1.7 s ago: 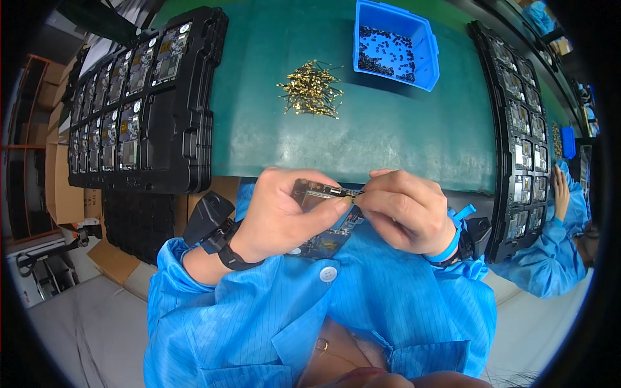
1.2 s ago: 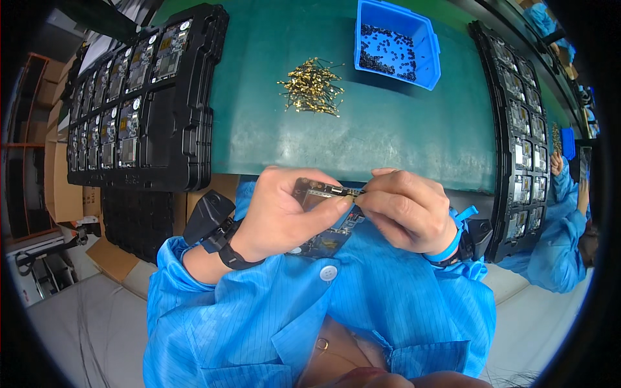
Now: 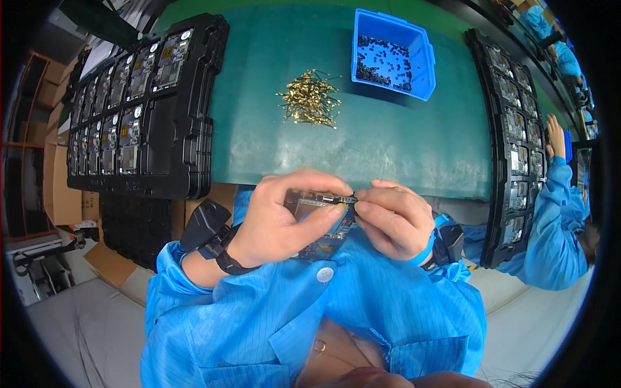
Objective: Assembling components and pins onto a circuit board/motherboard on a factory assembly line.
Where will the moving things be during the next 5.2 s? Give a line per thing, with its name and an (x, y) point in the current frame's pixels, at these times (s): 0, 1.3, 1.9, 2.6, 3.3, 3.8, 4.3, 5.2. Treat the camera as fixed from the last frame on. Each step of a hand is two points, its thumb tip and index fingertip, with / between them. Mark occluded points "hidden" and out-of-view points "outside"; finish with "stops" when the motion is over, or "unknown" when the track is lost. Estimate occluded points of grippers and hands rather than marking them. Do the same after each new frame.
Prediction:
left hand: (334, 208)/(341, 189) (338, 217)/(350, 203) (337, 216)/(350, 203) (336, 216)/(348, 204) (339, 218)/(350, 203) (341, 223)/(348, 211) stops

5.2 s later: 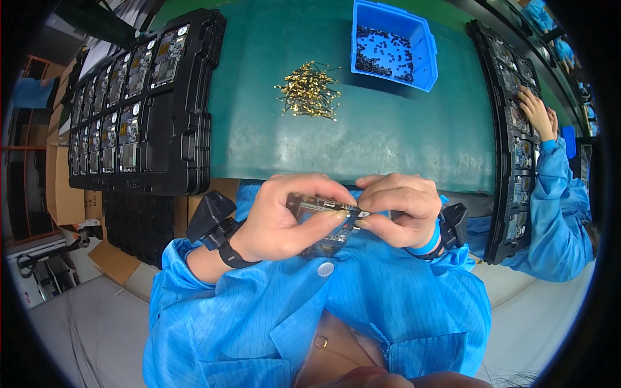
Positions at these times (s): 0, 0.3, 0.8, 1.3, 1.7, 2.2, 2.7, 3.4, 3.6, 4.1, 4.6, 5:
phone-sized circuit board: (325, 225) (325, 223) (323, 220) (316, 214) (309, 208) (295, 182) (310, 191) (311, 204) (247, 80) outside outside outside
left hand: (340, 219)/(348, 204) (338, 216)/(349, 200) (334, 207)/(343, 193) (328, 199)/(337, 182) (324, 195)/(327, 175) (313, 219)/(326, 213) (321, 221)/(329, 218) (254, 203)/(263, 192) (206, 117)/(200, 112) outside (95, 49)/(89, 35) (126, 132)/(107, 122)
right hand: (359, 218)/(361, 206) (360, 214)/(362, 205) (366, 211)/(358, 210) (357, 205)/(342, 198) (358, 202)/(342, 190) (354, 221)/(358, 196) (350, 203)/(346, 191) (356, 195)/(353, 183) (342, 169)/(349, 136) (333, 157)/(335, 150) (354, 150)/(358, 135) (351, 144)/(354, 123)

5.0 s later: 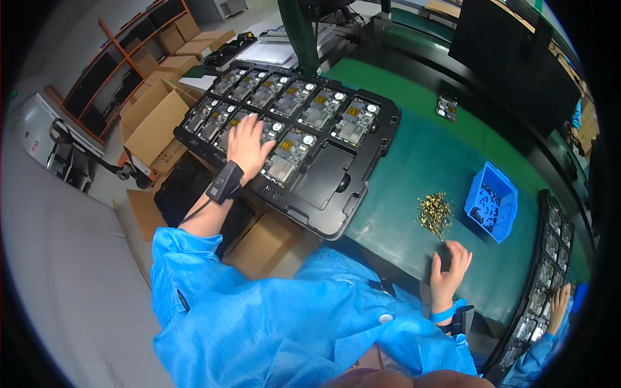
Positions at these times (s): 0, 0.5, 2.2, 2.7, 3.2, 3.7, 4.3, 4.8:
phone-sized circuit board: (289, 155) (293, 153) (416, 240) (422, 255) (418, 259) (420, 268) stops
thin black wire with gold connectors: hidden hidden (436, 225) (436, 247) (430, 254) (424, 257) (436, 260) (437, 260)
left hand: (271, 144)/(259, 121) (293, 161)/(281, 136) (412, 228)/(419, 221) (429, 251)/(433, 242) (418, 252)/(419, 248) (420, 259)/(421, 256) (418, 266)/(420, 238) (423, 265)/(421, 252)
right hand: (437, 258)/(447, 245) (452, 234)/(461, 220) (440, 225)/(451, 200) (440, 244)/(444, 208) (433, 256)/(444, 230) (423, 260)/(427, 254) (434, 263)/(436, 261) (436, 263)/(438, 261)

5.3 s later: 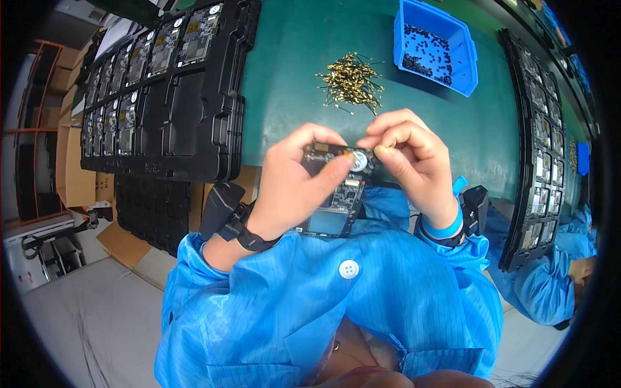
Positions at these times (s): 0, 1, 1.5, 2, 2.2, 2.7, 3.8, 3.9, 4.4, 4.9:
phone-sized circuit board: (336, 190) (336, 162) (340, 188) (345, 197) (339, 193) (309, 195) (321, 183) (325, 187) (337, 192) (339, 193)
thin black wire with gold connectors: (379, 147) (378, 163) (395, 134) (374, 157) (378, 155) (372, 140) (354, 140) (354, 148) (367, 152) (368, 157)
left hand: (346, 161)/(338, 143) (343, 199)/(354, 169) (344, 168)/(347, 142) (360, 182)/(358, 158) (353, 175)/(349, 158) (319, 127)/(356, 142) (340, 173)/(336, 136) (350, 173)/(344, 141) (359, 171)/(354, 149) (360, 174)/(355, 156)
right hand: (378, 154)/(378, 152) (378, 171)/(372, 173) (396, 135)/(394, 138) (379, 162)/(379, 158) (382, 159)/(383, 158) (369, 144)/(369, 143) (359, 146)/(361, 142) (359, 149)/(362, 146) (371, 158)/(377, 153) (371, 157)/(375, 157)

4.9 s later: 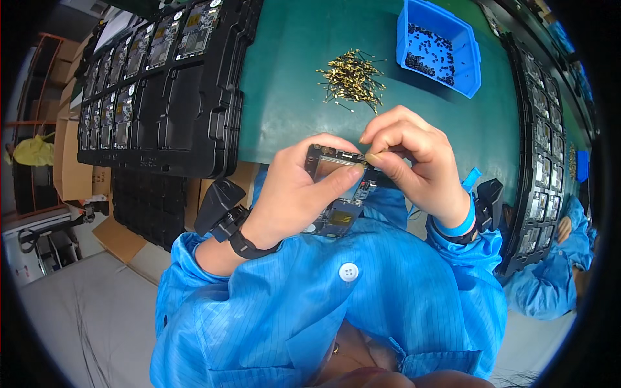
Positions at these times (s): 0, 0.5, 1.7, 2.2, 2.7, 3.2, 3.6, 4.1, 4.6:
phone-sized circuit board: (337, 192) (335, 193) (335, 190) (336, 174) (336, 181) (334, 181) (335, 185) (335, 204) (338, 187)
thin black wire with gold connectors: (368, 156) (366, 157) (366, 157) (372, 156) (374, 169) (374, 173) (376, 177) (380, 200) (375, 170)
left hand: (359, 173)/(354, 155) (358, 172)/(351, 154) (356, 174)/(353, 155) (354, 173)/(352, 152) (350, 179)/(352, 163) (350, 181)/(352, 166) (353, 184)/(351, 168) (359, 201)/(358, 184) (352, 183)/(351, 163)
right hand: (371, 156)/(375, 156) (370, 161)/(376, 155) (369, 163)/(374, 152) (372, 168)/(371, 152) (376, 174)/(372, 160) (378, 177)/(373, 165) (379, 180)/(374, 169) (386, 199)/(382, 189) (376, 177)/(373, 166)

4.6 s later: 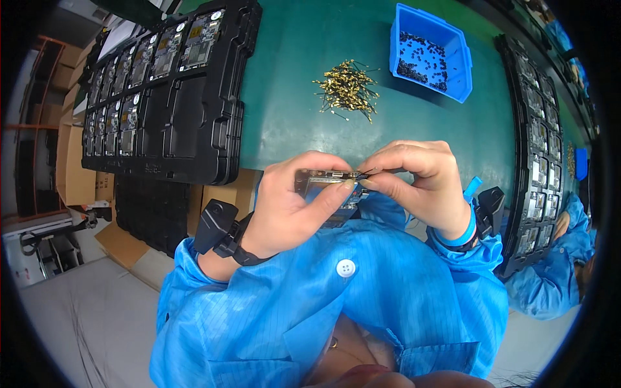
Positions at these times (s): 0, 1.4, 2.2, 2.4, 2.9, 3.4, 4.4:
phone-sized circuit board: (332, 192) (329, 192) (331, 191) (330, 191) (329, 203) (331, 206) (334, 207)
thin black wire with gold connectors: (367, 175) (367, 180) (369, 180) (369, 182) (372, 199) (376, 205) (377, 204)
left hand: (345, 188)/(344, 169) (348, 195)/(348, 176) (346, 192)/(350, 179) (343, 192)/(347, 179) (348, 206)/(350, 189) (346, 210)/(351, 197) (349, 211)/(352, 199)
right hand: (368, 182)/(364, 172) (370, 188)/(368, 181) (374, 186)/(370, 177) (373, 188)/(370, 179) (378, 204)/(378, 193) (378, 208)/(378, 198) (378, 211)/(377, 201)

